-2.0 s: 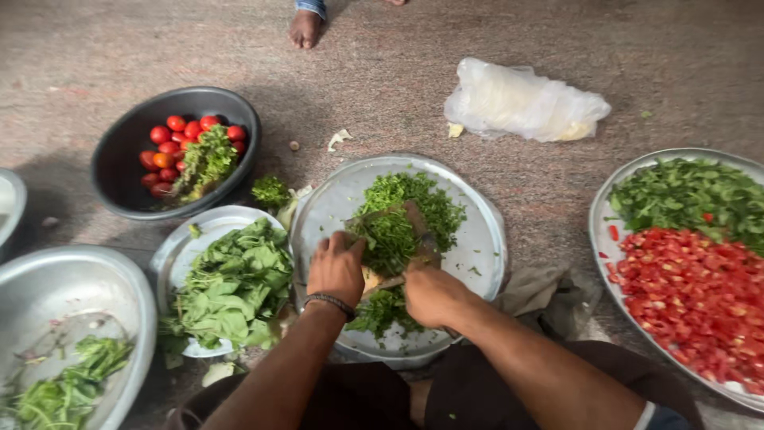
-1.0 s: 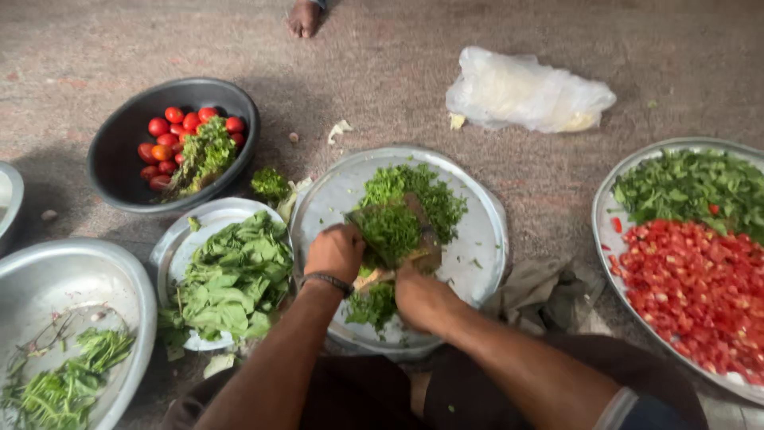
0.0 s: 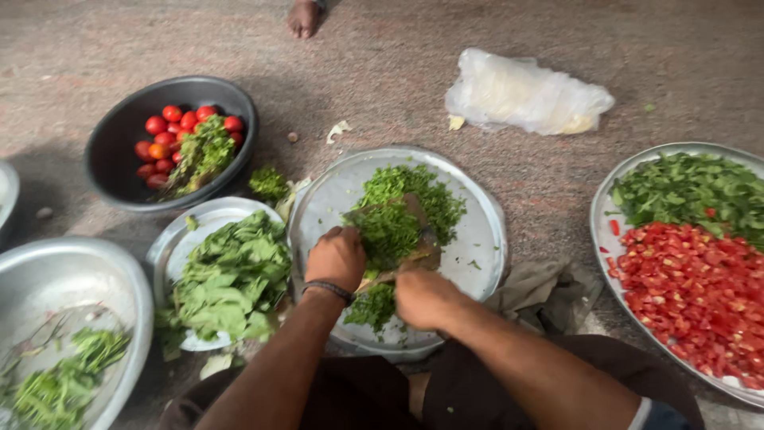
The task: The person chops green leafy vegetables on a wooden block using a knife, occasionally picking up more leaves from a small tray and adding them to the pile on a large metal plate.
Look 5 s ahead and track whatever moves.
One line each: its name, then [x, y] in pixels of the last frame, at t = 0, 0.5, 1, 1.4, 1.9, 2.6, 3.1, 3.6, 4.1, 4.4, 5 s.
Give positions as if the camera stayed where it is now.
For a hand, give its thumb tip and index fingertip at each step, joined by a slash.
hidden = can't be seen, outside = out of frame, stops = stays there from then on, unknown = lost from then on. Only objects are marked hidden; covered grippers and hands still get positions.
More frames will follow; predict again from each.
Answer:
wooden-handled knife: [384, 263] [390, 255] [422, 226] [439, 208] [454, 205] [417, 250] [407, 269] [399, 279] [454, 214] [448, 212] [451, 220]
small bunch of green stems: [358, 240] [344, 247] [141, 245] hidden hidden hidden hidden hidden hidden hidden hidden
pile of chopped greens: [389, 227] [389, 227] [389, 227] [389, 227] [415, 206] [391, 229] [385, 230] [388, 231] [400, 213] [409, 183] [418, 190]
left hand: [357, 245]/[355, 244] [345, 243]/[338, 240] [150, 259]/[126, 248] [356, 254]/[321, 199] [426, 237]/[425, 216] [369, 236]/[370, 235] [360, 248]/[355, 223] [354, 248]/[354, 236] [412, 239]/[375, 191] [401, 177]/[370, 173] [429, 302]/[374, 289]
right hand: [412, 299]/[415, 279] [396, 283]/[409, 272] [420, 250]/[433, 253] [438, 235]/[450, 235] [451, 226]/[462, 228] [420, 291]/[423, 274] [421, 303]/[430, 296] [416, 318]/[420, 289] [454, 238]/[466, 236] [462, 239]/[473, 242] [455, 240]/[469, 254]

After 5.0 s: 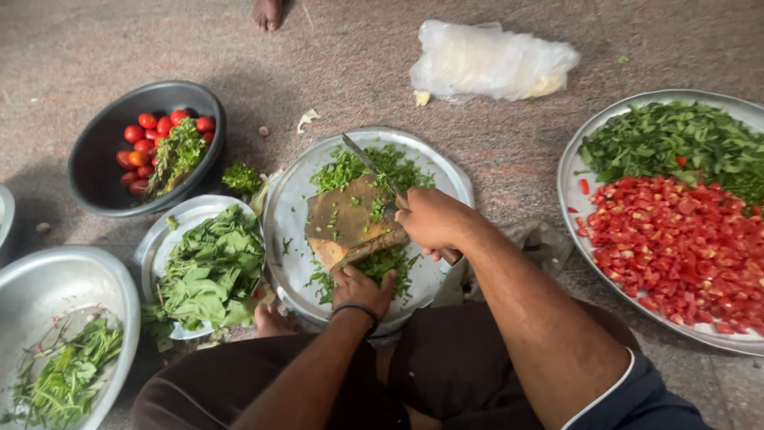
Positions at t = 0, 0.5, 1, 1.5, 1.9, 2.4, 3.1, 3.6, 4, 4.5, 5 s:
wooden-handled knife: [396, 193] [415, 186] [408, 197] [410, 185] [398, 207] [381, 220] [372, 240] [386, 209] [388, 237] [394, 238] [422, 224]
bunch of broad green leaves: hidden hidden hidden hidden hidden hidden hidden hidden [181, 291] [202, 296] [196, 296]
pile of chopped greens: [364, 167] [364, 167] [357, 210] [345, 212] [359, 208] [356, 213] [359, 218] [339, 198] [339, 177] stops
left hand: [396, 278]/[346, 269] [369, 269]/[364, 267] [358, 198]/[336, 191] [345, 166]/[348, 163] [357, 228]/[349, 205] [348, 219]/[346, 218] [336, 222]/[337, 225] [378, 233]/[361, 201] [275, 233]/[294, 214] [155, 308]/[155, 309] [158, 320]/[148, 319]
right hand: [400, 213]/[418, 226] [416, 201]/[428, 208] [412, 208]/[421, 216] [412, 202]/[425, 211] [403, 222]/[414, 226] [392, 260]/[396, 244] [388, 275]/[391, 259] [391, 233]/[407, 233] [387, 247]/[399, 248] [398, 256]/[409, 254] [422, 241]/[428, 238]

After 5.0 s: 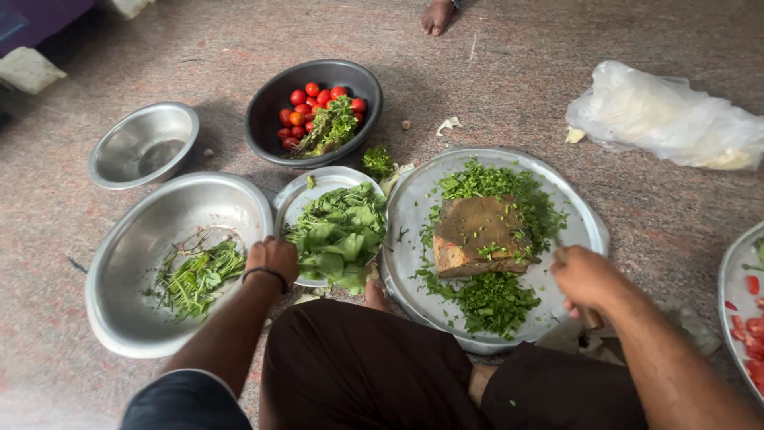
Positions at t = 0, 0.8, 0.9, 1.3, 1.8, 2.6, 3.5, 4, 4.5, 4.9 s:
wooden-handled knife: [559, 256] [574, 266] stops
bunch of broad green leaves: [332, 251] [482, 217] [499, 223] [501, 214] [503, 213] [544, 218] [559, 216] [558, 217] [544, 222] [522, 257]
left hand: [295, 260]/[287, 256] [437, 250]/[441, 233] [437, 255]/[452, 222] [469, 256]/[459, 248] [429, 249]/[430, 249] [477, 256]/[468, 229] [487, 258]/[483, 237] [481, 256]/[473, 238] [482, 266]/[457, 270] [486, 280]/[456, 279]
right hand: [555, 272]/[558, 271] [468, 243]/[454, 239] [472, 248]/[458, 240] [475, 250]/[463, 246] [479, 241]/[468, 238] [481, 236]/[480, 227] [503, 223]/[498, 216] [510, 223]/[509, 215] [517, 236]/[512, 277] [510, 243]/[512, 248]

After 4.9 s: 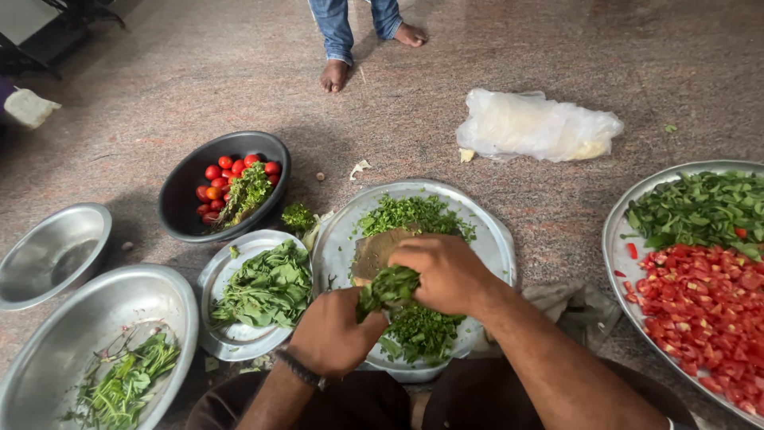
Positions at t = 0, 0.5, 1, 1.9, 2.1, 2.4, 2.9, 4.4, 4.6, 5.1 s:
bunch of broad green leaves: [389, 288] [382, 289] [398, 284] [416, 253] [415, 250] [417, 256] [405, 260] [403, 261] [392, 261] [399, 260]
left hand: [377, 315]/[356, 321] [377, 302]/[363, 269] [395, 304]/[367, 242] [404, 256]/[385, 230] [409, 259]/[407, 232] [390, 242]/[390, 240] [377, 242]/[378, 242] [402, 257]/[387, 232] [398, 265]/[403, 259] [396, 268]/[385, 242]
right hand: [394, 275]/[397, 280] [420, 286]/[398, 270] [408, 267]/[405, 265] [435, 231]/[419, 217] [432, 227]/[419, 218] [438, 219]/[419, 222] [439, 221]/[421, 223] [412, 248]/[405, 246] [420, 252]/[397, 237] [479, 309]/[489, 304]

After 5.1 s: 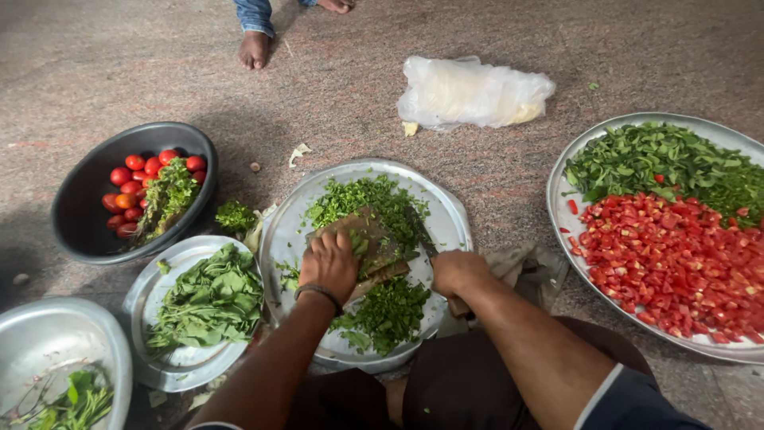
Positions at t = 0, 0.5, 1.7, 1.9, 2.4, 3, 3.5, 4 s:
wooden-handled knife: [432, 253] [401, 258] [385, 265] [382, 272] [378, 273] [374, 272] stops
left hand: [353, 254]/[337, 227] [355, 245]/[354, 233] [353, 245]/[346, 246] [346, 246]/[347, 248] [347, 246]/[347, 240] [345, 253]/[345, 250] [338, 260]/[342, 249] [337, 255]/[340, 251]
right hand: [440, 282]/[448, 275] [416, 284]/[428, 286] [410, 309]/[412, 264] [407, 312]/[410, 268] [400, 314]/[401, 280] [403, 308]/[402, 285] [400, 305]/[397, 282] [396, 311]/[395, 288]

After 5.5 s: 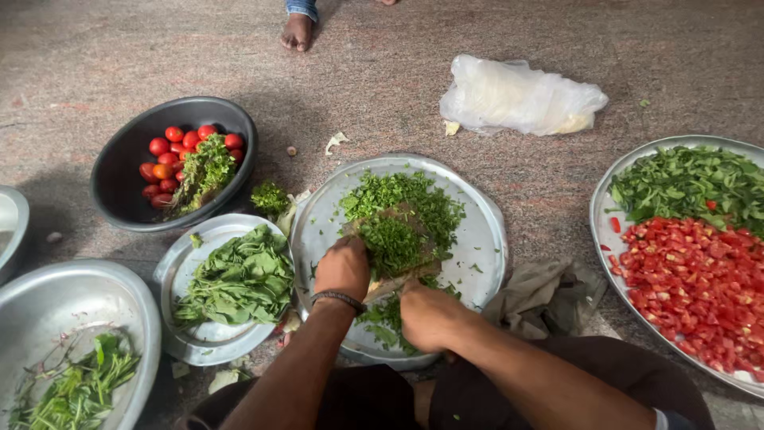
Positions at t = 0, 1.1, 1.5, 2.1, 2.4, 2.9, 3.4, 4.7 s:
wooden-handled knife: [396, 282] [404, 270] [396, 276] [404, 275] [397, 277] [395, 285] [284, 289] [462, 225]
bunch of broad green leaves: [368, 253] [372, 254] [365, 261] [363, 257] [363, 257] [355, 249] [241, 257] hidden
left hand: [359, 251]/[361, 252] [365, 268]/[367, 247] [360, 259]/[361, 259] [361, 257]/[362, 250] [362, 253]/[360, 252] [352, 259]/[348, 250] [242, 252]/[235, 256] [426, 248]/[422, 229]
right hand: [415, 316]/[416, 292] [421, 303]/[420, 278] [415, 310]/[415, 284] [419, 303]/[426, 290] [416, 308]/[415, 295] [396, 312]/[404, 317] [295, 323]/[304, 319] [461, 253]/[470, 258]

